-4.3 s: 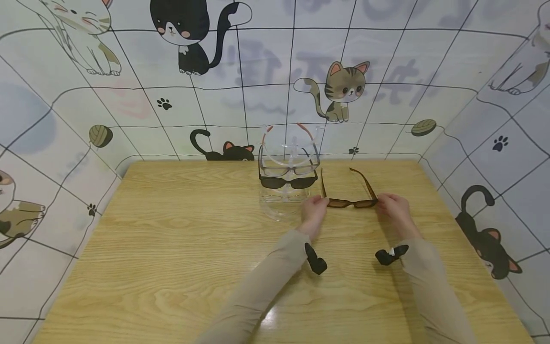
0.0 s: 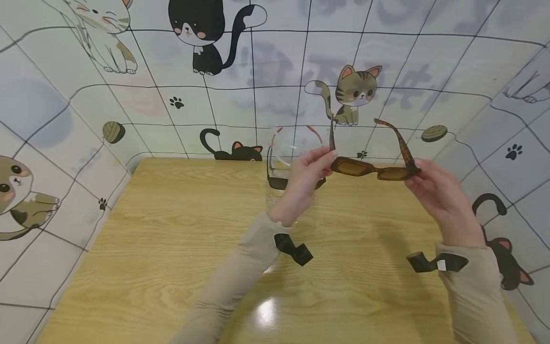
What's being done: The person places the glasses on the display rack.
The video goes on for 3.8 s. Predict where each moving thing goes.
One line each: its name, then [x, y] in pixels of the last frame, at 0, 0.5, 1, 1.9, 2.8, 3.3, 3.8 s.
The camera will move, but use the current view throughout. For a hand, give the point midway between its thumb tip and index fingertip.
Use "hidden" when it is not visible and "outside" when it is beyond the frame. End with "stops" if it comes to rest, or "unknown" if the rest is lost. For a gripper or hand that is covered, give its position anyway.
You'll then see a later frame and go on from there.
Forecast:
brown tortoiseshell sunglasses: [376, 170] [348, 161] [322, 154] [306, 149] stops
left hand: [338, 152] [312, 144] [287, 139] [273, 137] stops

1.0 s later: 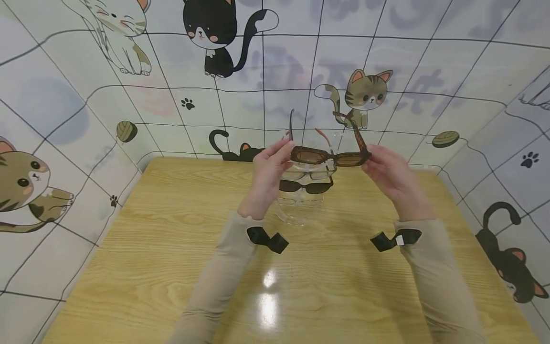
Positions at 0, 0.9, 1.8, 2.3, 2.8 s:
brown tortoiseshell sunglasses: [331, 157] [315, 152] stops
left hand: [296, 141] [282, 140] stops
right hand: [369, 149] [351, 146] [349, 148] stops

